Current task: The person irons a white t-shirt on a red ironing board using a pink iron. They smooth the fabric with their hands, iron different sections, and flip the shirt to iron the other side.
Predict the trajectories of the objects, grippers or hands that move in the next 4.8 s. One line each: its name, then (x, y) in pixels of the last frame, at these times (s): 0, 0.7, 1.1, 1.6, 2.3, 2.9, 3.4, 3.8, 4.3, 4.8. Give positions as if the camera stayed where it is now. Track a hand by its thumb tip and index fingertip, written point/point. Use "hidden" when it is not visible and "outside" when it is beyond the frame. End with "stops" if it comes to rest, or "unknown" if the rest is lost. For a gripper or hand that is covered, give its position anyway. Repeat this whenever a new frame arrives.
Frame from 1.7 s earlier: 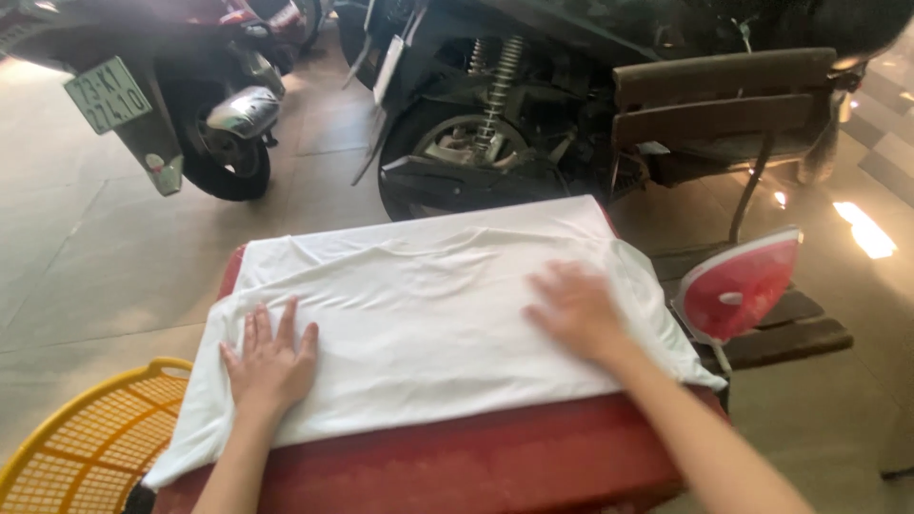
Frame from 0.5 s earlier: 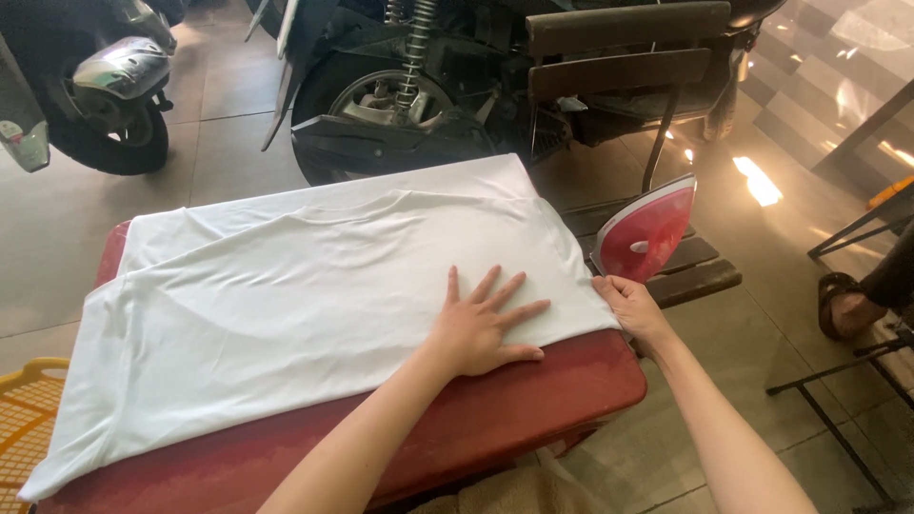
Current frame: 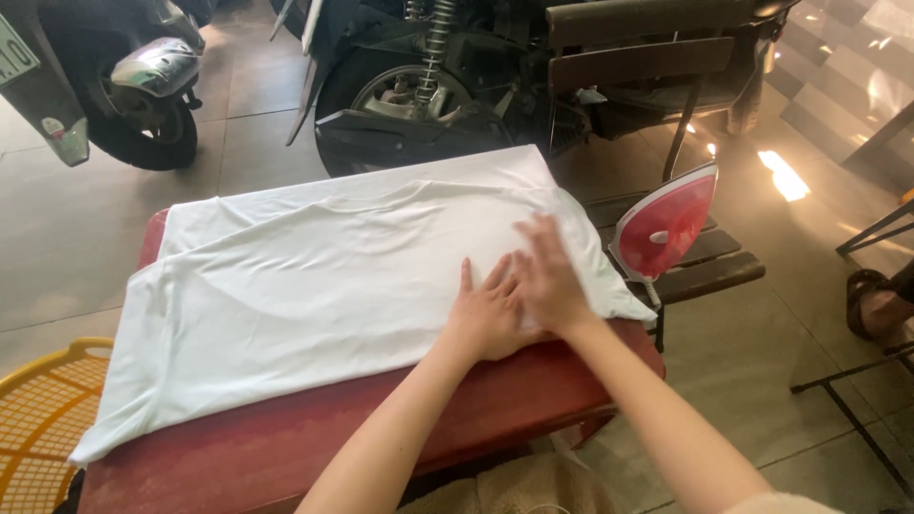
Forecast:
white t-shirt: (364, 290) (364, 290) (364, 290) (364, 290) (364, 290) (364, 290) (382, 284) (363, 282) stops
left hand: (553, 330)/(536, 276) (340, 295)/(332, 267) (218, 295)/(202, 273) (272, 260)/(272, 230) (159, 267)/(141, 238) (193, 424)/(187, 378) (147, 432)/(142, 422) (361, 352)/(369, 304) (365, 365)/(383, 328) (586, 345)/(587, 300)
right hand: (519, 252)/(514, 227) (520, 333)/(513, 276) (491, 288)/(507, 267) (278, 259)/(287, 225) (188, 365)/(164, 334) (267, 397)/(261, 374) (361, 382)/(370, 379) (384, 365)/(384, 309) (527, 379)/(541, 318) (614, 327)/(623, 296)

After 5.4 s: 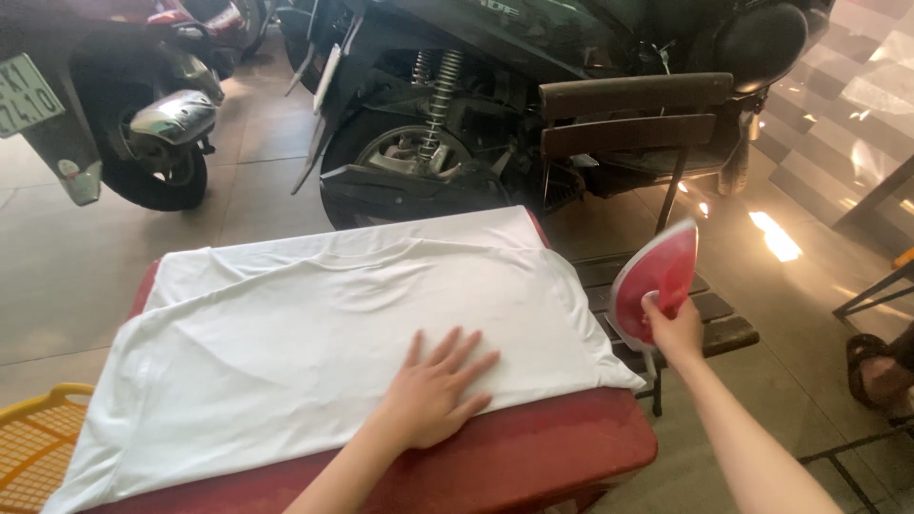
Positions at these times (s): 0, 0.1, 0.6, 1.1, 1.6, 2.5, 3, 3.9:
pink iron: (653, 286) (658, 293) (530, 300) (548, 281) (449, 311) (491, 324) (511, 365) (624, 411)
left hand: (490, 396)/(499, 353) (448, 404)/(457, 352) (223, 342)/(196, 298) (215, 340)/(191, 300) (214, 339)/(191, 299) (217, 335)/(198, 310) (220, 339)/(200, 315) (216, 344)/(197, 314)
right hand: (645, 299)/(652, 304) (646, 294)/(658, 307) (476, 279)/(522, 301) (496, 234)/(545, 250) (386, 302)/(444, 295) (456, 295)/(488, 304) (477, 346)/(518, 348) (590, 363)/(643, 383)

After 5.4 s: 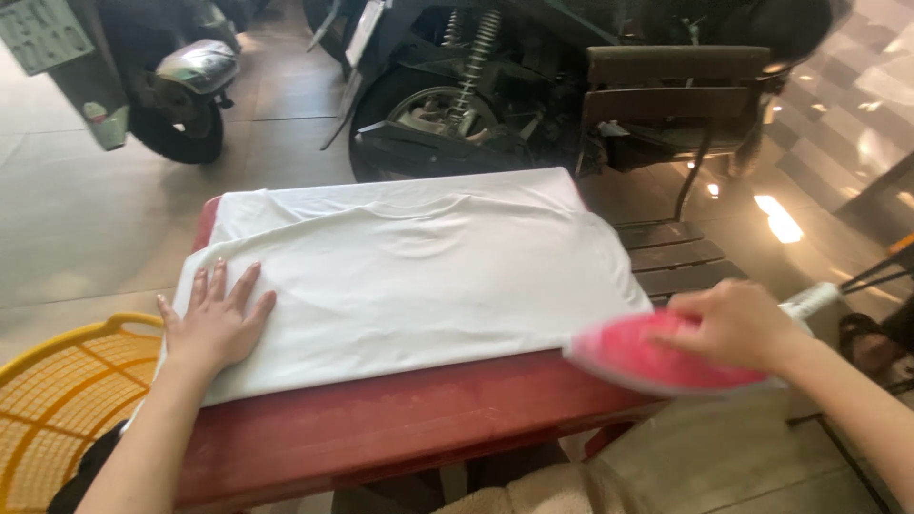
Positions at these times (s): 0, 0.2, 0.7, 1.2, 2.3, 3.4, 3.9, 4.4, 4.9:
pink iron: (678, 353) (592, 296) (467, 345) (415, 308) (324, 383) (284, 379) (306, 325) (336, 255) (395, 362)
left hand: (273, 292)/(257, 263) (280, 313)/(268, 282) (288, 330)/(280, 300) (223, 342)/(213, 320) (140, 356)/(133, 337) (172, 369)/(146, 334) (200, 365)/(165, 326) (190, 365)/(205, 331) (192, 363)/(207, 333)
right hand: (650, 333)/(702, 344) (565, 270)/(611, 283) (439, 362)/(474, 334) (372, 305)/(422, 295) (272, 396)/(333, 359) (226, 405)/(297, 363) (239, 331)/(314, 307) (270, 241)/(343, 227) (336, 365)/(401, 336)

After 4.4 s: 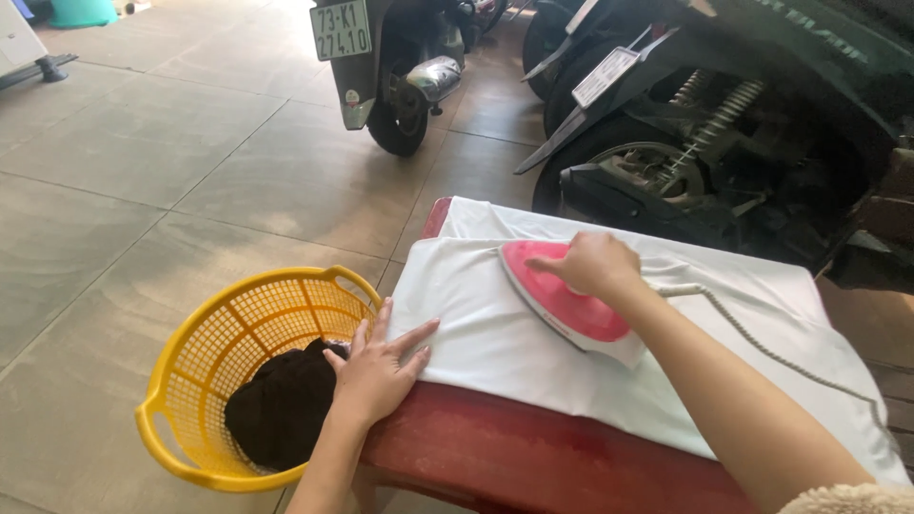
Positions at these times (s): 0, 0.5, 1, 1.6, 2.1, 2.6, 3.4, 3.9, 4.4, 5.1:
pink iron: (568, 296) (624, 435) (702, 335) (570, 293) (535, 291) (518, 282) (516, 298) (511, 326) (507, 378) (614, 499)
left hand: (425, 351)/(438, 324) (426, 350)/(436, 325) (527, 356)/(504, 310) (504, 356)/(470, 307) (502, 350)/(463, 302) (506, 352)/(447, 296) (465, 348)/(415, 311) (394, 357)/(387, 318) (384, 362)/(364, 317) (387, 365)/(378, 321)
right hand: (521, 264)/(577, 269) (566, 413)/(629, 407) (658, 283)/(712, 318) (527, 277)/(580, 279) (496, 279)/(552, 280) (482, 278)/(534, 271) (483, 294)/(540, 283) (484, 295)/(534, 310) (467, 392)/(515, 357) outside/(627, 473)

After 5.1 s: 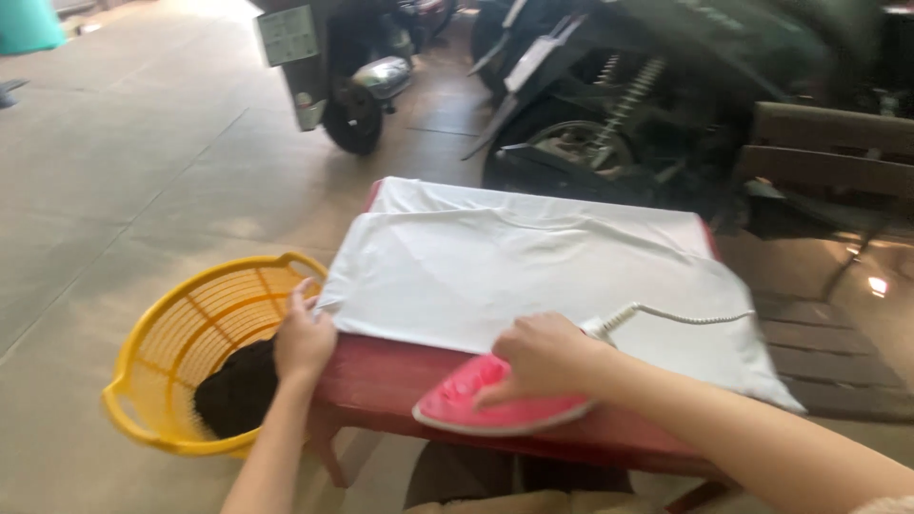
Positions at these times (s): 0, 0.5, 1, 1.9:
pink iron: (504, 395) (777, 321) (874, 332) (850, 342)
left hand: (321, 317)/(312, 282) (338, 310)/(323, 283) (370, 311)/(359, 285) (385, 316)/(368, 294)
right hand: (479, 417)/(519, 378) (738, 278)/(787, 315) (857, 333)/(880, 333) (826, 368)/(837, 365)

